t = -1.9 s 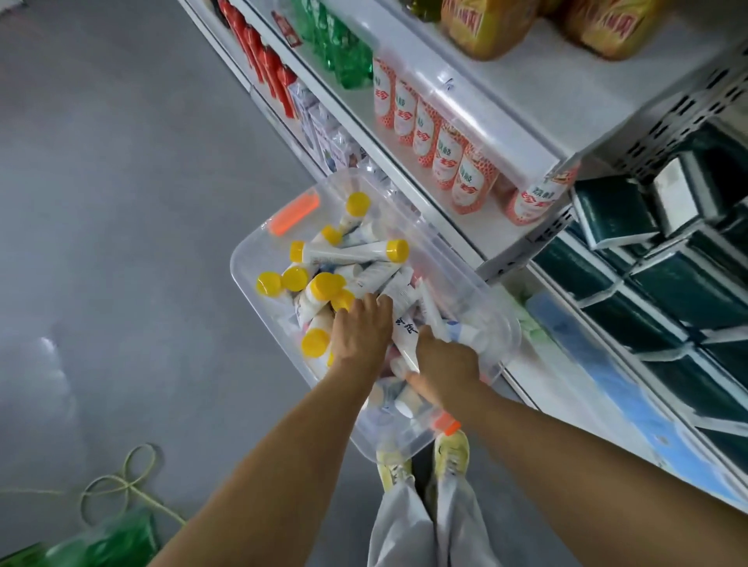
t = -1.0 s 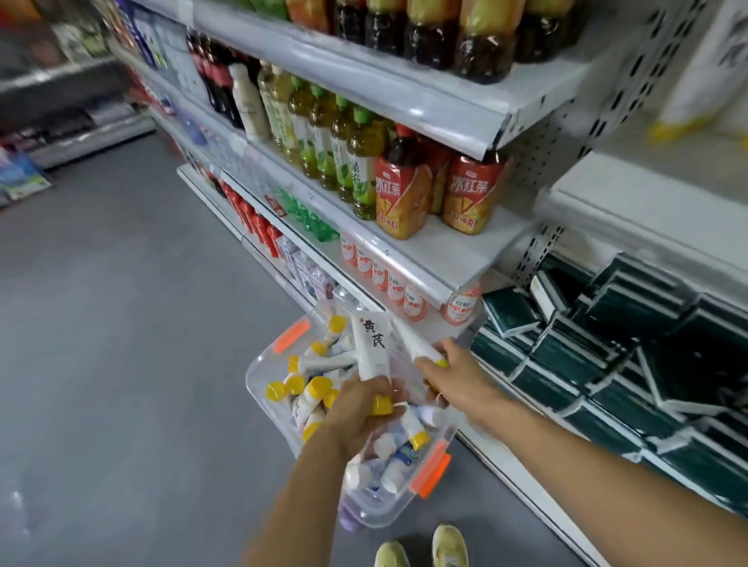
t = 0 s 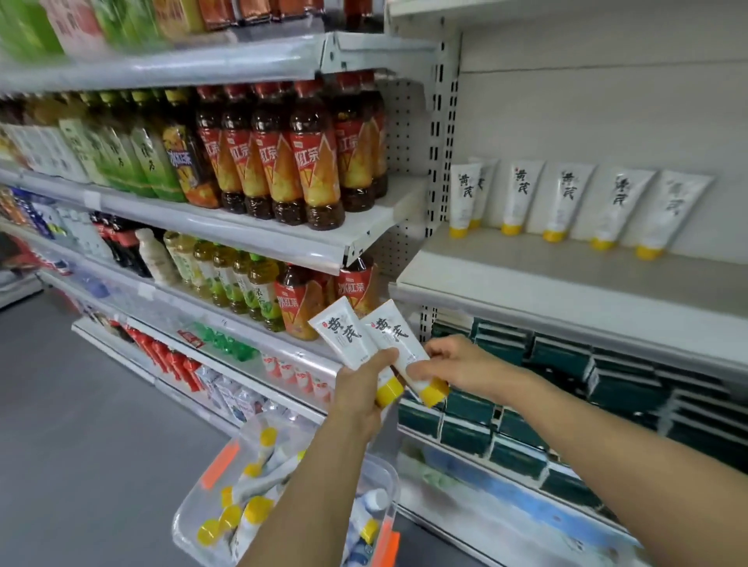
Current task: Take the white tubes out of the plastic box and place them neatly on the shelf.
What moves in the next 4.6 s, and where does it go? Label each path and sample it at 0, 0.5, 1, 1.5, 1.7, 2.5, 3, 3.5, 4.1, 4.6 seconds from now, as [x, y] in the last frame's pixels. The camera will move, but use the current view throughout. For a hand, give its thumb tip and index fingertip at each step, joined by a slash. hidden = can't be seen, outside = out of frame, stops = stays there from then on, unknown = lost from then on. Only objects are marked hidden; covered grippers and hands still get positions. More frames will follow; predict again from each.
white tube with yellow cap: [404, 351] [501, 272] [539, 206] [516, 200] stops
white tube with yellow cap: [356, 348] [447, 268] [464, 234] [462, 224] [462, 224] [470, 228] [521, 223] [566, 215] [556, 212] [557, 215]
left hand: [400, 358]/[391, 344] [492, 281]/[483, 271] [497, 227]/[493, 236] [486, 210]/[484, 223] [484, 212]/[482, 223] [483, 211]/[486, 224] [536, 216]/[534, 212] [572, 225]/[553, 223] [561, 228]/[557, 224] [531, 239]/[536, 237]
right hand: [406, 371]/[412, 369] [490, 296]/[490, 278] [521, 223]/[535, 221] [500, 215]/[515, 210] [497, 218]/[513, 212] [517, 232]/[524, 235] [518, 248]/[513, 241] [547, 243]/[551, 228] [548, 247]/[548, 228] [570, 248]/[576, 237]

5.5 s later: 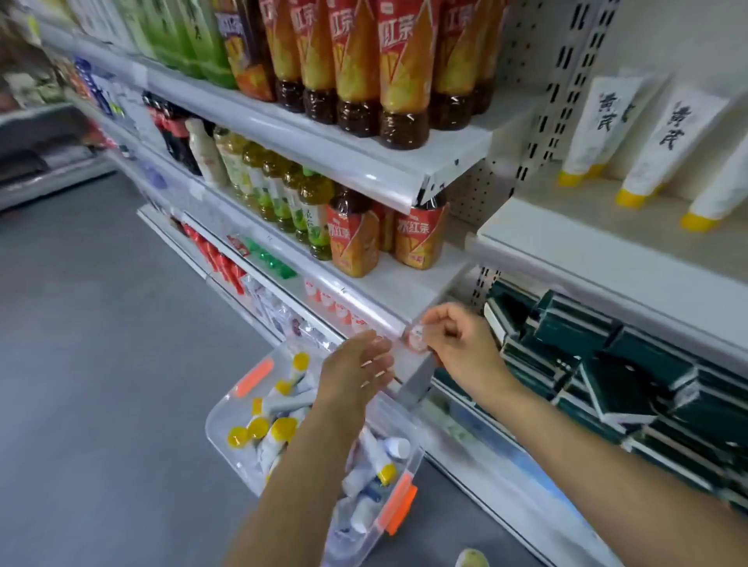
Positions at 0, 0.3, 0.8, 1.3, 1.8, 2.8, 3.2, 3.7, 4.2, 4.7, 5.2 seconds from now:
white tube with yellow cap: hidden hidden [295, 407] [295, 414] [306, 401] [568, 336] outside outside outside outside outside
white tube with yellow cap: hidden hidden hidden hidden [273, 404] [449, 320] [590, 246] outside outside outside outside
left hand: [371, 339]/[380, 335] [286, 403]/[292, 400] [280, 431]/[288, 405] [271, 433]/[272, 418] [256, 394]/[249, 418] [478, 337]/[472, 323] [623, 261]/[601, 246] outside outside outside outside
right hand: [430, 335]/[425, 329] [370, 398]/[367, 393] [302, 426]/[308, 411] [308, 425]/[313, 410] [323, 405]/[331, 410] [510, 310]/[485, 317] [641, 256]/[613, 265] outside outside outside outside

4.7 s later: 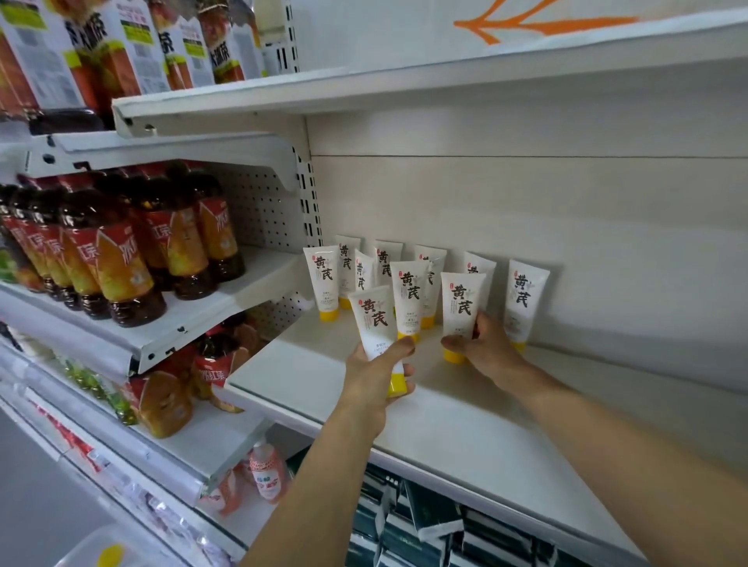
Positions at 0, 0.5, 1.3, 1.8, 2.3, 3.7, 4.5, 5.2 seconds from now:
white tube with yellow cap: [380, 337] [390, 335] [471, 333] [512, 328] [515, 324] [485, 335] stops
left hand: [414, 340]/[399, 332] [411, 323]/[411, 324] [487, 338]/[486, 324] [502, 350]/[492, 341] [466, 355]/[456, 348] [110, 485]/[124, 479] outside outside
right hand: [439, 342]/[448, 315] [448, 350]/[464, 326] [466, 373]/[464, 360] [495, 358]/[504, 339] [501, 354]/[511, 339] [225, 463]/[214, 455] outside outside

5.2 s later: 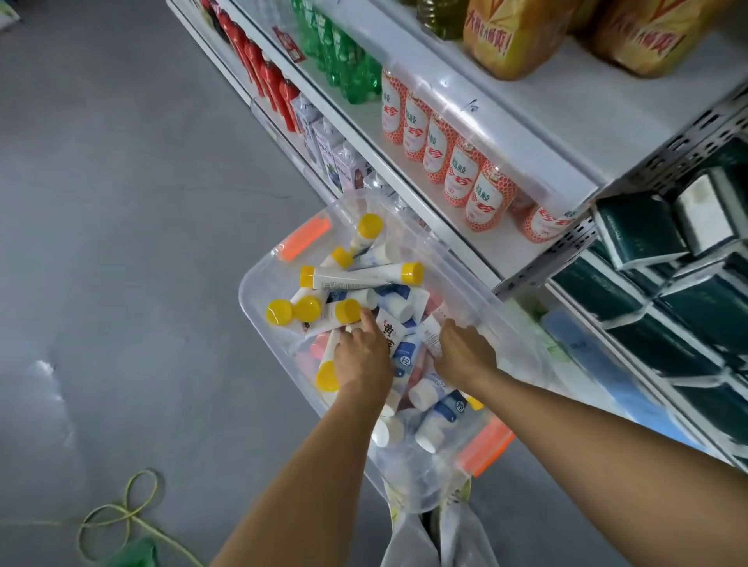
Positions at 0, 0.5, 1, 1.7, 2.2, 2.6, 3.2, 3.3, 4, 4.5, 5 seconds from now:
white tube with yellow cap: [444, 351] [471, 357] [622, 288] hidden hidden hidden hidden hidden hidden hidden hidden
white tube with yellow cap: [383, 345] [401, 352] [514, 363] hidden hidden hidden hidden hidden hidden hidden hidden
left hand: [389, 358]/[360, 310] [414, 348]/[413, 355] [577, 339]/[554, 346] unknown
right hand: [438, 349]/[447, 332] [461, 325]/[460, 331] [747, 155]/[631, 205] unknown

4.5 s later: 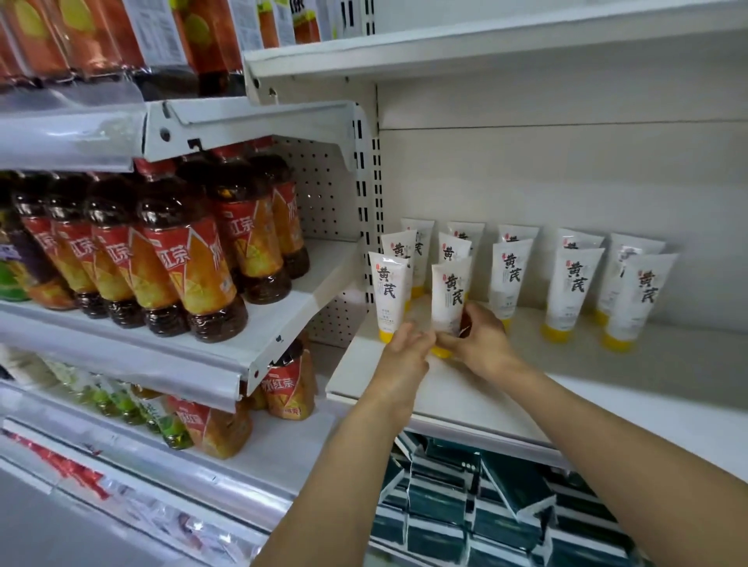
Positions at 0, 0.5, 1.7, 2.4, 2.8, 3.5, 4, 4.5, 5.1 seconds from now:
white tube with yellow cap: outside outside outside outside outside outside outside outside [380, 496]
white tube with yellow cap: outside outside outside outside outside outside outside outside [290, 480]
left hand: [435, 336]/[417, 320] [434, 332]/[426, 321] [231, 520]/[240, 512] outside outside outside outside outside/[218, 562] [370, 482]/[334, 465]
right hand: [428, 335]/[447, 319] [426, 332]/[444, 320] [303, 514]/[307, 530] outside outside outside outside outside outside/[397, 531]

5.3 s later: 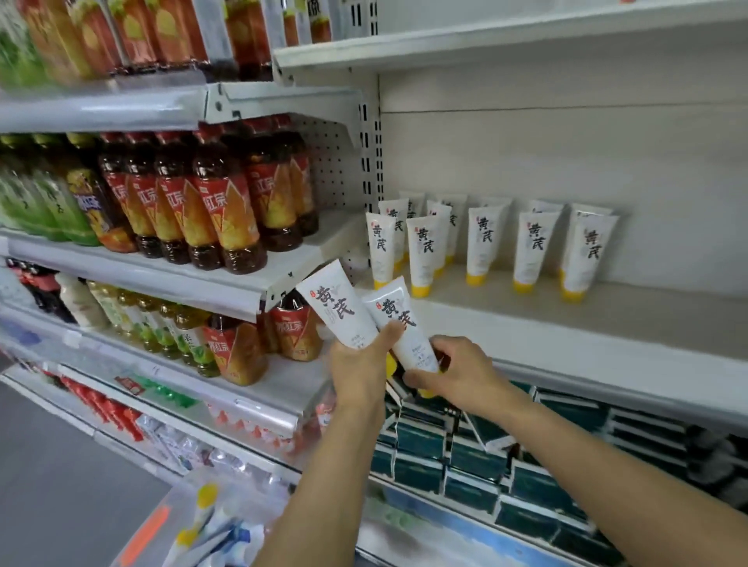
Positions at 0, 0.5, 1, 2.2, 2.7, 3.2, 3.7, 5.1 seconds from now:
white tube with yellow cap: [404, 333] [489, 271] [471, 264] [492, 253] [492, 253] [492, 253] [492, 253] hidden
white tube with yellow cap: [345, 314] [409, 285] [411, 283] [519, 261] [536, 266] [531, 268] [545, 265] hidden
left hand: [402, 323]/[381, 318] [451, 285]/[437, 288] [449, 282]/[436, 287] [536, 271]/[523, 261] [534, 294]/[502, 280] [524, 299]/[496, 293] [496, 303]/[489, 296] outside
right hand: [401, 376]/[410, 358] [470, 299]/[480, 278] [460, 288]/[472, 273] [504, 319]/[497, 298] [515, 303]/[528, 290] [516, 313]/[528, 290] [540, 304]/[553, 302] outside

